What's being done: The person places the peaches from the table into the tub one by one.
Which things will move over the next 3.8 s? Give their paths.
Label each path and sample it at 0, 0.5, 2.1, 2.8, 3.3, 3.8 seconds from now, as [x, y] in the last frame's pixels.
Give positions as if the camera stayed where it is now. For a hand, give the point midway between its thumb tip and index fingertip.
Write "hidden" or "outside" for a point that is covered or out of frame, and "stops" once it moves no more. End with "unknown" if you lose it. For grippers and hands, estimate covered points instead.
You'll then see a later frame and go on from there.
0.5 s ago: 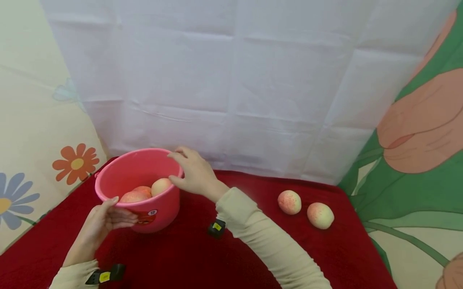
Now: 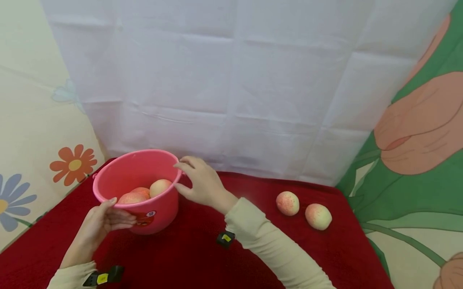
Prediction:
right hand: [175, 176] [183, 186] [239, 194] [264, 200] [278, 204] [281, 205]

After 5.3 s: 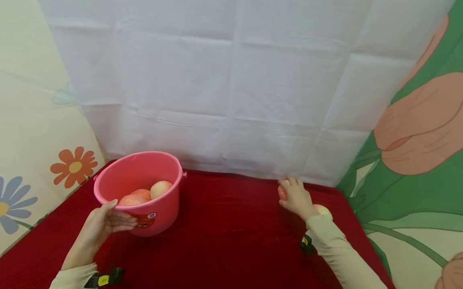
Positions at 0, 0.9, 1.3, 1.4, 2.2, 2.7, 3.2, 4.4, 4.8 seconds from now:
pink speckled peach: [289, 191] [291, 178] [292, 172] [291, 171] [287, 165] [277, 163] [267, 161] [238, 156] [221, 157]
right hand: [282, 193] [285, 179] [286, 172] [286, 171] [281, 165] [272, 163] [261, 162] [231, 157] [214, 158]

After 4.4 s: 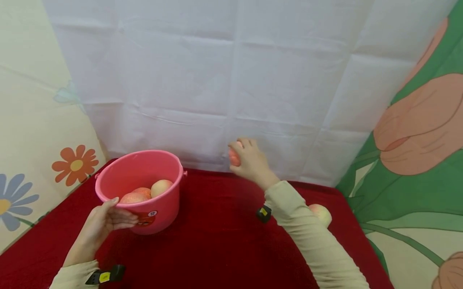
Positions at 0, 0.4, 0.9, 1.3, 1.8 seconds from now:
pink speckled peach: [239, 155] [222, 156] [198, 158] [179, 158] hidden
right hand: [231, 156] [214, 157] [190, 159] [170, 159] unknown

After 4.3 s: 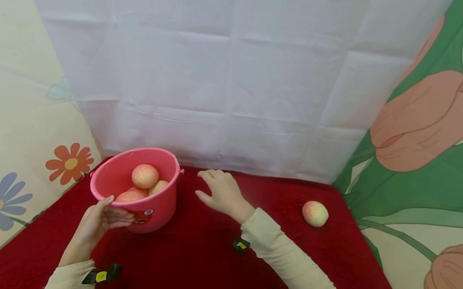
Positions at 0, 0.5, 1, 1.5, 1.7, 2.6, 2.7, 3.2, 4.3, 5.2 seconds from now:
cream and pink peach: [315, 214] [315, 214] [315, 214] [315, 214] [315, 214] [315, 214] [315, 214] [314, 212] [314, 208] [310, 199]
right hand: [198, 185] [217, 194] [242, 198] [261, 200] [271, 201] [301, 204] [302, 205] [308, 211] [310, 208] [306, 197]

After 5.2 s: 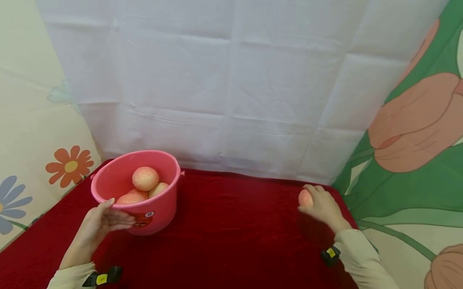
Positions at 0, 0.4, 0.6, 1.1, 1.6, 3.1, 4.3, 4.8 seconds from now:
cream and pink peach: [310, 200] [311, 195] [312, 193] [312, 189] [309, 188] [302, 174] [283, 165] [273, 162]
right hand: [306, 198] [307, 194] [307, 192] [307, 188] [304, 187] [296, 173] [277, 163] [266, 162]

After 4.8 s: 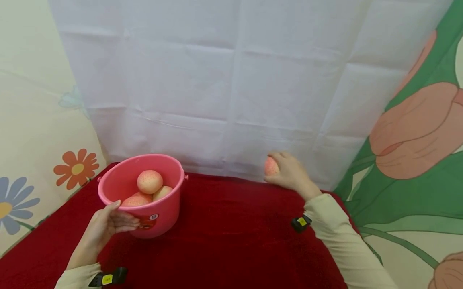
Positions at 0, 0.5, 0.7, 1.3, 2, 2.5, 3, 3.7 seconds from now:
cream and pink peach: [276, 167] [265, 166] [263, 166] [250, 163] [236, 159] [227, 156] [215, 155] hidden
right hand: [269, 166] [259, 166] [256, 165] [243, 164] [229, 159] [220, 156] [207, 155] unknown

